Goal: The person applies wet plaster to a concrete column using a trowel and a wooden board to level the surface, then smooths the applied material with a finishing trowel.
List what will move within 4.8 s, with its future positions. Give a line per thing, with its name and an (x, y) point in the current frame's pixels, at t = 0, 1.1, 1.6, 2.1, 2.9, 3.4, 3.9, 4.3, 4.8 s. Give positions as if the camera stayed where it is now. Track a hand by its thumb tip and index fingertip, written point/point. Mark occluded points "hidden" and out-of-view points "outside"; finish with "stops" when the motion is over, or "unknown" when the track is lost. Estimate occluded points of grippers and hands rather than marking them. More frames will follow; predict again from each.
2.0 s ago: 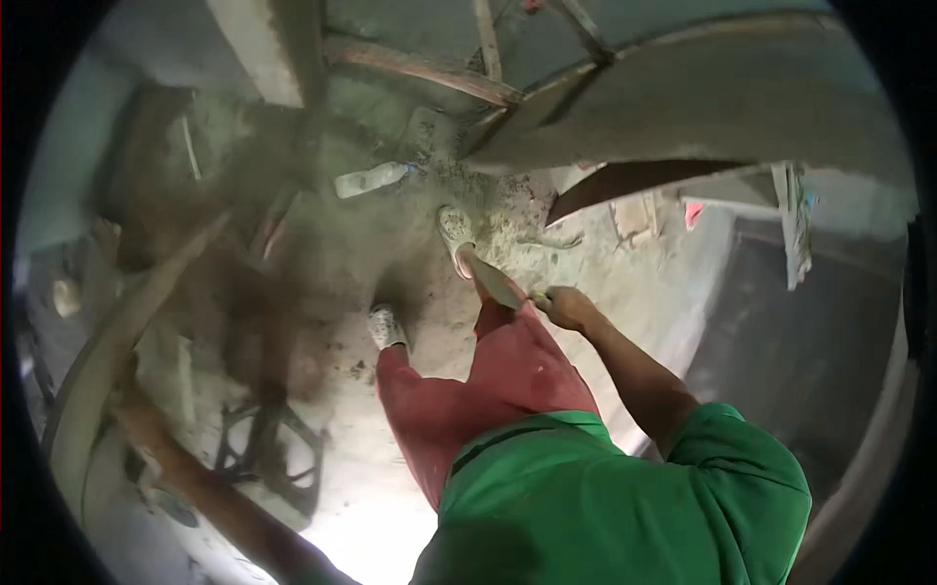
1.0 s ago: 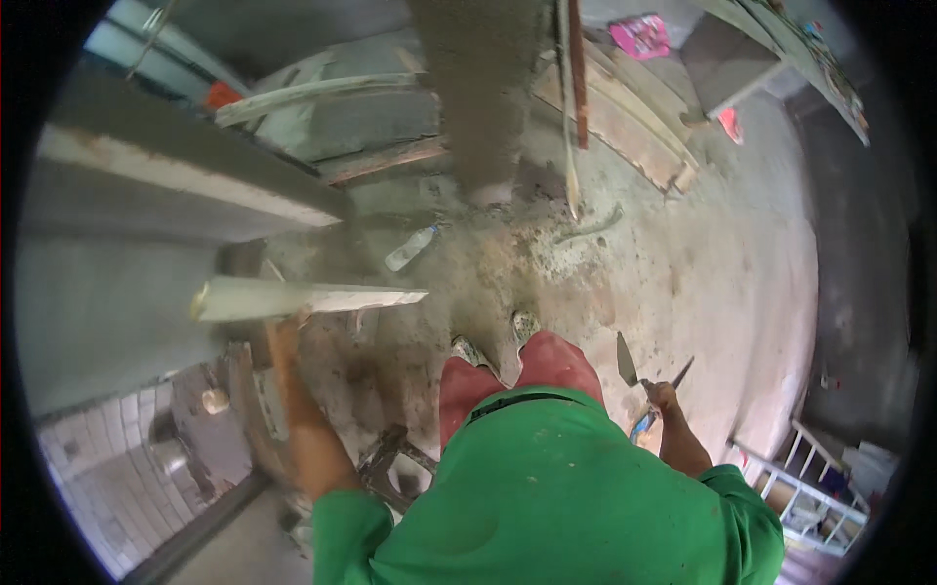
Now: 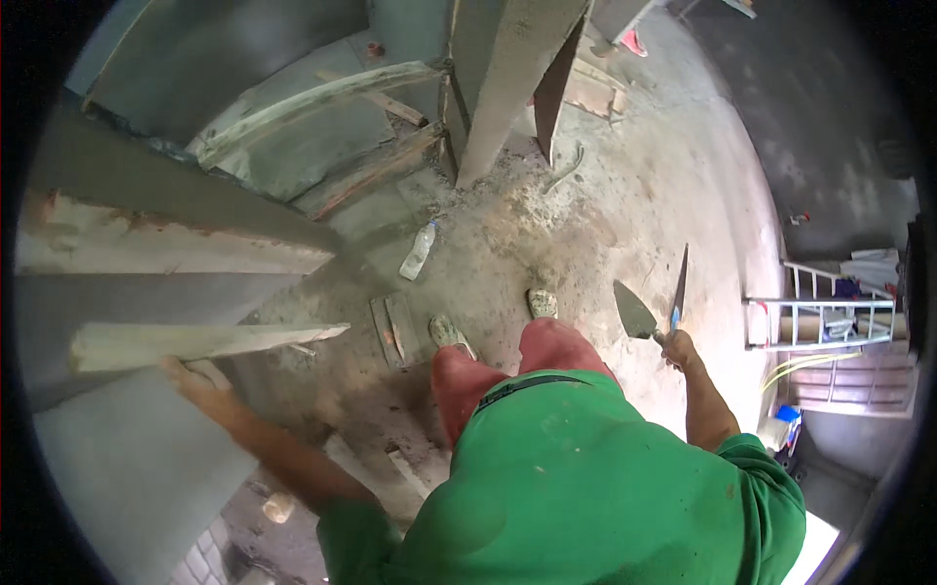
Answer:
long wooden board: (205, 342) (399, 255) (480, 231) (436, 338) (270, 457) (224, 347) (243, 322) (266, 332) (247, 318)
pointed trowel: (635, 313) (620, 256) (619, 235) (592, 244) (511, 265) (520, 241) (507, 240) (418, 290) (396, 392)
left hand: (181, 361)/(168, 349) (412, 265)/(376, 262) (511, 226)/(469, 223) (471, 341)/(449, 350) (230, 493)/(220, 477) (170, 357)/(174, 347) (168, 307)/(165, 304) (232, 336)/(232, 333) (417, 387)/(420, 386)
right hand: (656, 336)/(663, 352) (646, 281)/(647, 293) (647, 258)/(649, 264) (628, 249)/(634, 257) (560, 261)/(571, 264) (556, 233)/(571, 237) (543, 234)/(558, 238) (462, 287)/(470, 287) (420, 353)/(427, 349)

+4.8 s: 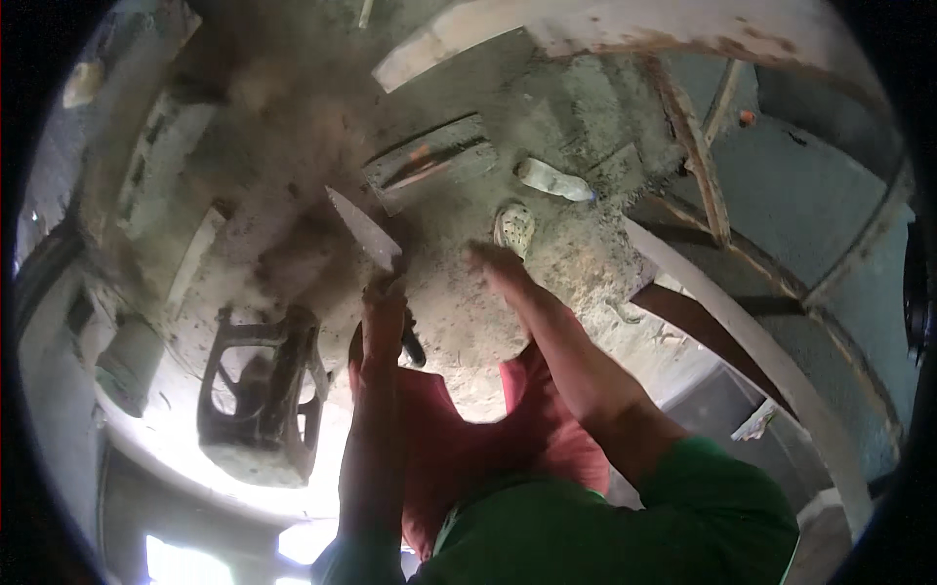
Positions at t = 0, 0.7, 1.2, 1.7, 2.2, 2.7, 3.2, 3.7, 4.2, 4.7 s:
pointed trowel: (367, 234) (416, 281) (640, 468) (634, 523) (643, 520) (644, 468) (635, 443) (643, 436) (664, 431) (693, 429)
rectangular finishing trowel: (427, 161) (511, 279) (563, 512) (597, 467) (580, 532) (560, 583) outside (559, 494) (389, 429) (427, 403)
left hand: (403, 283)/(400, 279) (445, 329)/(440, 316) (606, 503)/(608, 473) (595, 463)/(590, 455) (577, 527)/(584, 515) outside outside (558, 500)/(535, 484) (387, 428)/(367, 411) (425, 398)/(404, 375)
right hand: (458, 258)/(458, 259) (507, 263)/(507, 264) (552, 506)/(544, 494) (598, 542)/(602, 526) (630, 532)/(636, 513) (621, 489)/(620, 472) (606, 467)/(598, 463) (616, 460)/(610, 457) (648, 460)/(637, 459) (677, 465)/(664, 462)

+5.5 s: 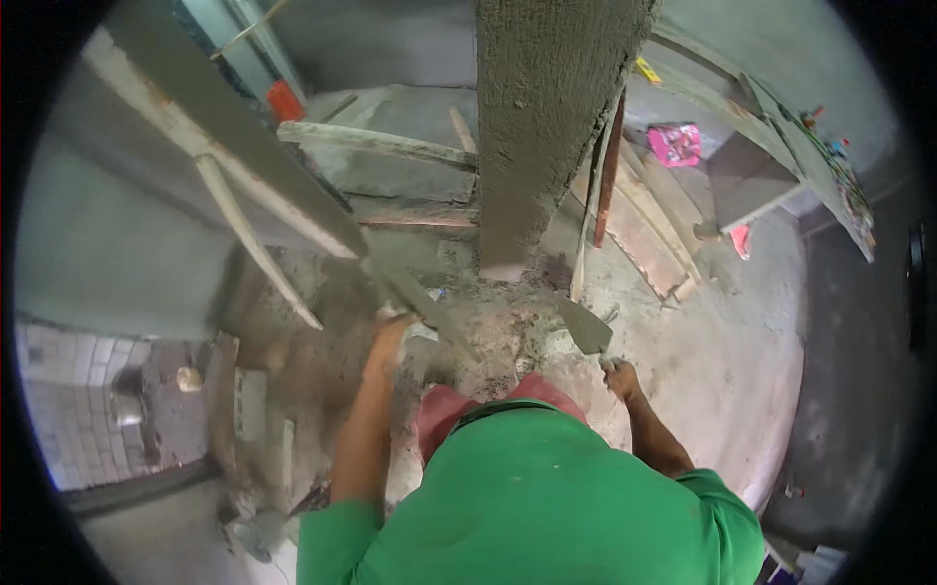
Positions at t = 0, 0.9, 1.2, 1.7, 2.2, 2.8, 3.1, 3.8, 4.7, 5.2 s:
pointed trowel: (587, 329) (673, 341) (654, 333) (636, 325) (651, 352) (617, 339) (612, 389) (607, 357) (595, 370) (596, 354)
rectangular finishing trowel: (420, 304) (498, 211) (510, 164) (525, 62) (467, 214) (456, 69) (474, 82) outside outside (471, 86)
left hand: (414, 316)/(409, 303) (503, 217)/(485, 212) (516, 176)/(498, 171) (526, 93)/(501, 88) (463, 235)/(442, 228) (447, 66)/(453, 57) (459, 87)/(465, 75) outside unknown
right hand: (602, 362)/(603, 373) (685, 368)/(687, 381) (667, 363)/(669, 375) (650, 357)/(652, 369) (659, 380)/(657, 392) (625, 371)/(625, 385) (616, 416)/(614, 430) (607, 385)/(606, 401) (596, 399)/(596, 412) (602, 384)/(600, 399)

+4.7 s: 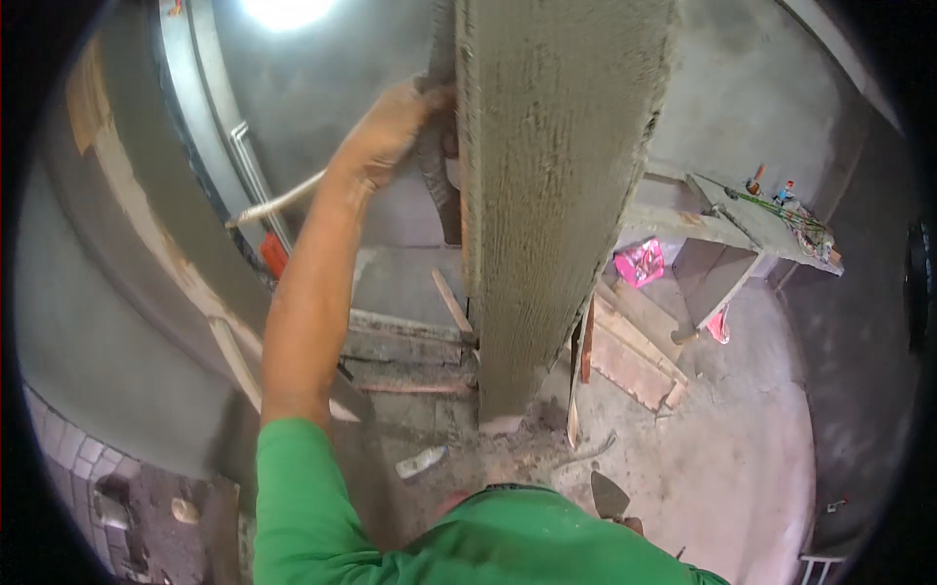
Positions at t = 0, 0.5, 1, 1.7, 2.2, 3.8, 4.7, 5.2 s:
pointed trowel: (609, 497) (608, 484) (621, 511) (581, 534) (562, 558) (544, 484) (654, 230) (608, 500)
rectangular finishing trowel: (457, 124) (474, 291) (442, 321) (470, 361) (467, 366) (475, 265) (486, 234) (379, 325)
left hand: (461, 83)/(469, 91) (468, 304)/(477, 285) (437, 327)/(444, 304) (470, 352)/(480, 340) (471, 360)/(477, 350) (467, 279)/(476, 261) (472, 238)/(480, 226) (364, 331)/(371, 320)
right hand: (614, 521)/(617, 531) (617, 507)/(618, 520) (626, 533)/(626, 544) (590, 561)/(587, 573) outside (542, 526)/(539, 536) (608, 340)/(614, 339) (559, 540)/(550, 540)

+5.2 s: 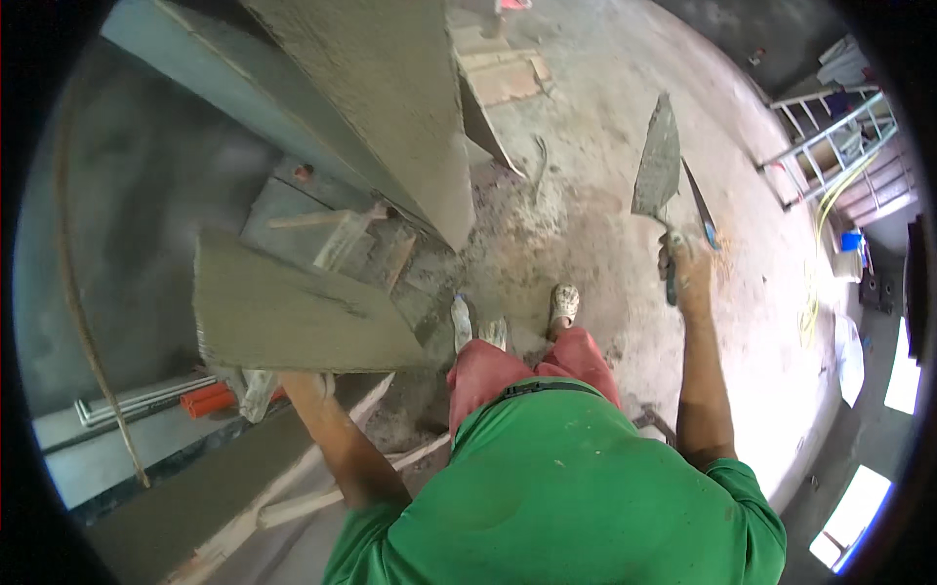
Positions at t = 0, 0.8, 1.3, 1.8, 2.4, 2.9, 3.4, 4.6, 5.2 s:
long wooden board: (337, 490) (337, 490) (337, 490) (337, 490) (337, 490) (337, 490) (337, 490) (348, 510) (302, 433)
pointed trowel: (657, 164) (592, 331) (588, 317) (559, 323) (548, 314) (650, 289) stops
rectangular finishing trowel: (300, 310) (461, 339) (453, 348) (438, 336) (466, 324) (495, 315) (567, 293) (632, 405) (639, 405)
left hand: (301, 336)/(289, 319) (457, 346)/(441, 320) (454, 361)/(449, 349) (439, 350)/(438, 338) (469, 334)/(467, 327) (497, 325)/(496, 323) (487, 381)/(487, 377) (375, 500)/(349, 495) (354, 428)/(314, 400)
right hand: (676, 234)/(663, 243) (629, 385)/(622, 396) (618, 375)/(610, 384) (572, 354)/(567, 366) (562, 315)/(562, 324) (544, 335)/(546, 323) (588, 325)/(591, 306) (638, 393)/(647, 398) (649, 392)/(651, 398)

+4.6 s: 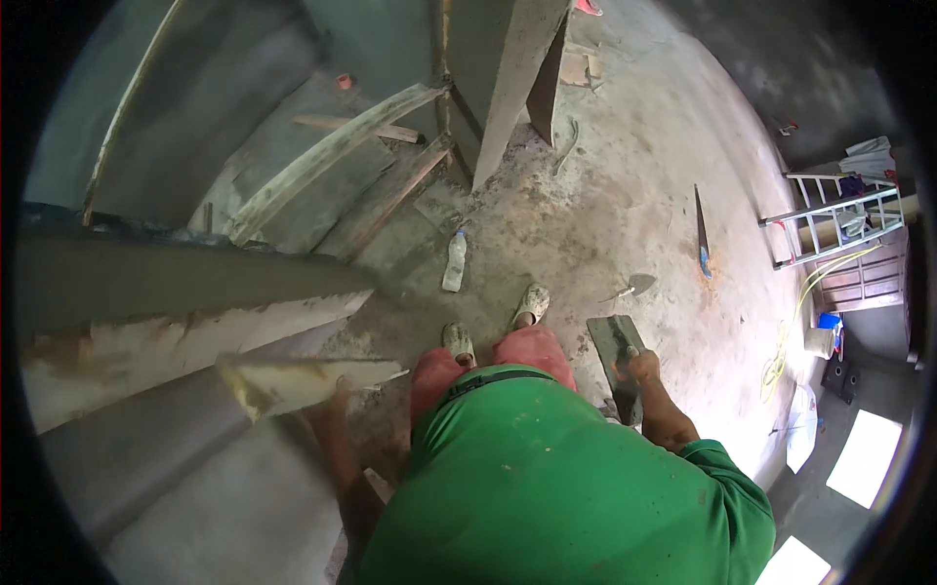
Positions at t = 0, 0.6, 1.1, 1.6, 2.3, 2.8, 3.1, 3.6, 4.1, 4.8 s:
long wooden board: (305, 383) (337, 199) (430, 120) (440, 128) (422, 65) (424, 83) (439, 80) (467, 63) (484, 47) (492, 51)
rectangular finishing trowel: (621, 363) (625, 368) (632, 377) (652, 344) (609, 383) (600, 377) stops
left hand: (341, 378)/(308, 370) (389, 217)/(352, 179) (438, 138)/(412, 111) (395, 128)/(379, 113) (443, 79)/(371, 45) (440, 67)/(370, 42) (452, 54)/(383, 37) (477, 51)/(425, 16) (496, 37)/(454, 2) (502, 37)/(460, 3)
right hand: (630, 351)/(636, 360) (638, 356)/(638, 365) (635, 379)/(640, 382) (660, 333)/(659, 344) (613, 380)/(615, 389) (608, 378)/(612, 386) (609, 370)/(611, 385) (605, 372)/(607, 383) (606, 380)/(608, 382) (609, 363)/(611, 377)

